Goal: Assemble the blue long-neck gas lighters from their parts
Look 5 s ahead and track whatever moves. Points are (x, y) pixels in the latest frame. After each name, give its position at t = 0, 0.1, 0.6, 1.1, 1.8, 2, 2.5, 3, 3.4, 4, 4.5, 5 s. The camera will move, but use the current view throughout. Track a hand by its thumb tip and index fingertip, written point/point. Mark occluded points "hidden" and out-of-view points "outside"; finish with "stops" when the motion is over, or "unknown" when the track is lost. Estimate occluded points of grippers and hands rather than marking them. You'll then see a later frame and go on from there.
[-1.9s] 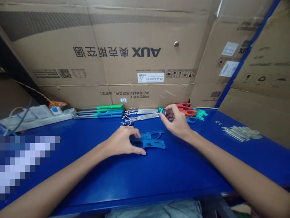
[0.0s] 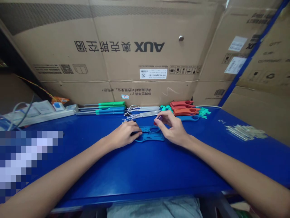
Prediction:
small red-handled screwdriver: (159, 118) (158, 120) (155, 125) (151, 130) (160, 125) (160, 125) (163, 122) (160, 121) (161, 121) (160, 121) (164, 123) (164, 123)
left hand: (142, 133)/(142, 134) (142, 133)/(142, 134) (142, 133)/(142, 135) (141, 133)/(143, 134) (140, 133)/(139, 135) (140, 134)/(140, 135) (142, 133)/(142, 132) (136, 129)/(136, 129) (136, 130)/(137, 129) (127, 123)/(126, 122) (124, 122)/(127, 122) (124, 121)/(126, 121)
right hand: (156, 122)/(157, 118) (155, 124)/(156, 120) (151, 142)/(148, 141) (153, 132)/(152, 131) (166, 125)/(160, 120) (168, 126)/(161, 122) (167, 124)/(162, 125) (162, 127)/(160, 127) (162, 127)/(160, 127) (162, 127)/(160, 127) (187, 108)/(182, 107) (205, 118)/(205, 118)

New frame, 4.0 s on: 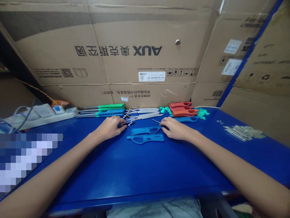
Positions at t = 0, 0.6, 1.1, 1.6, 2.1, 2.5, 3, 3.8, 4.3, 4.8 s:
green plastic trigger: hidden hidden (203, 113) (198, 107) (171, 115) (164, 119) (159, 124) (150, 119) (141, 122) (137, 123)
metal neck tube with wired igniter: hidden hidden hidden hidden hidden hidden (144, 115) (160, 123) (169, 104) (191, 101)
left hand: (126, 125)/(126, 124) (124, 124)/(126, 124) (124, 123)/(126, 123) (129, 123)/(128, 124) (129, 122)/(128, 122) (129, 117)/(128, 118) (131, 118)/(131, 117) (140, 130)/(143, 123) (139, 127)/(140, 124) (137, 127)/(135, 126)
right hand: (162, 128)/(160, 128) (185, 110)/(180, 108) (204, 119)/(204, 118) (200, 108)/(202, 109) (173, 117)/(173, 114) (167, 121)/(163, 116) (161, 126)/(159, 124) (156, 123)/(151, 122) (165, 113)/(161, 104) (170, 103)/(172, 104)

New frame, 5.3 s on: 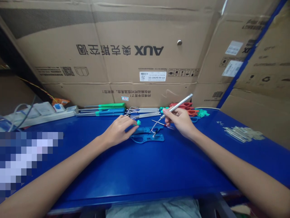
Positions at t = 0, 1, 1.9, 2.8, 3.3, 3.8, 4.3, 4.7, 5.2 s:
green plastic trigger: (138, 122) (145, 130) (145, 133) (143, 137) (143, 136) (142, 135) (142, 135) (142, 138) (142, 138)
metal neck tube with wired igniter: (174, 107) (169, 132) (155, 131) stops
left hand: (137, 127)/(136, 126) (142, 133)/(144, 129) (142, 134)/(147, 132) (137, 136)/(137, 138) (139, 134)/(138, 136) (139, 133)/(138, 135) (138, 132)/(137, 135) (138, 134)/(138, 136) (138, 136)/(139, 138)
right hand: (162, 109)/(165, 116) (155, 122)/(157, 121) (148, 137)/(148, 135) (150, 139)/(148, 136) stops

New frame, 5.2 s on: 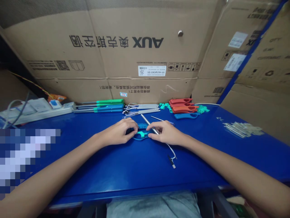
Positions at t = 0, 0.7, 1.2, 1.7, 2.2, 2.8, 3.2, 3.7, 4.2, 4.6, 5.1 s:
metal neck tube with wired igniter: (154, 129) (154, 131) (154, 130) (155, 130) (156, 126) (155, 128) (153, 138) (138, 118) (133, 116) (130, 121) (128, 132)
left hand: (137, 132)/(138, 134) (138, 132)/(139, 134) (136, 132)/(136, 135) (135, 133)/(137, 135) (136, 128)/(136, 128) (138, 127)/(141, 121) (145, 135)/(150, 121) (132, 120)/(135, 117) (129, 119)/(131, 117) (130, 124)/(131, 122) (124, 134)/(127, 135)
right hand: (149, 136)/(147, 133) (148, 129)/(148, 134) (149, 131)/(147, 133) (149, 131)/(147, 133) (150, 125)/(148, 128) (152, 123)/(151, 122) (148, 135)/(150, 127) (154, 116)/(154, 118) (153, 130)/(155, 125) (153, 127)/(154, 125) (152, 134)/(152, 134)

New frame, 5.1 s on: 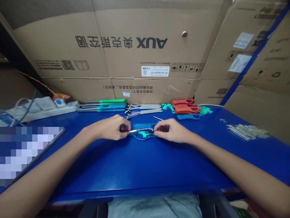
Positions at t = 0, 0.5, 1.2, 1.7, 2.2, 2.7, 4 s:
left hand: (127, 133)/(129, 134) (124, 135)/(126, 138) (141, 132)/(142, 134) (141, 131)/(143, 133) (142, 131)/(142, 134) (141, 132)/(141, 134) (142, 134)/(143, 132)

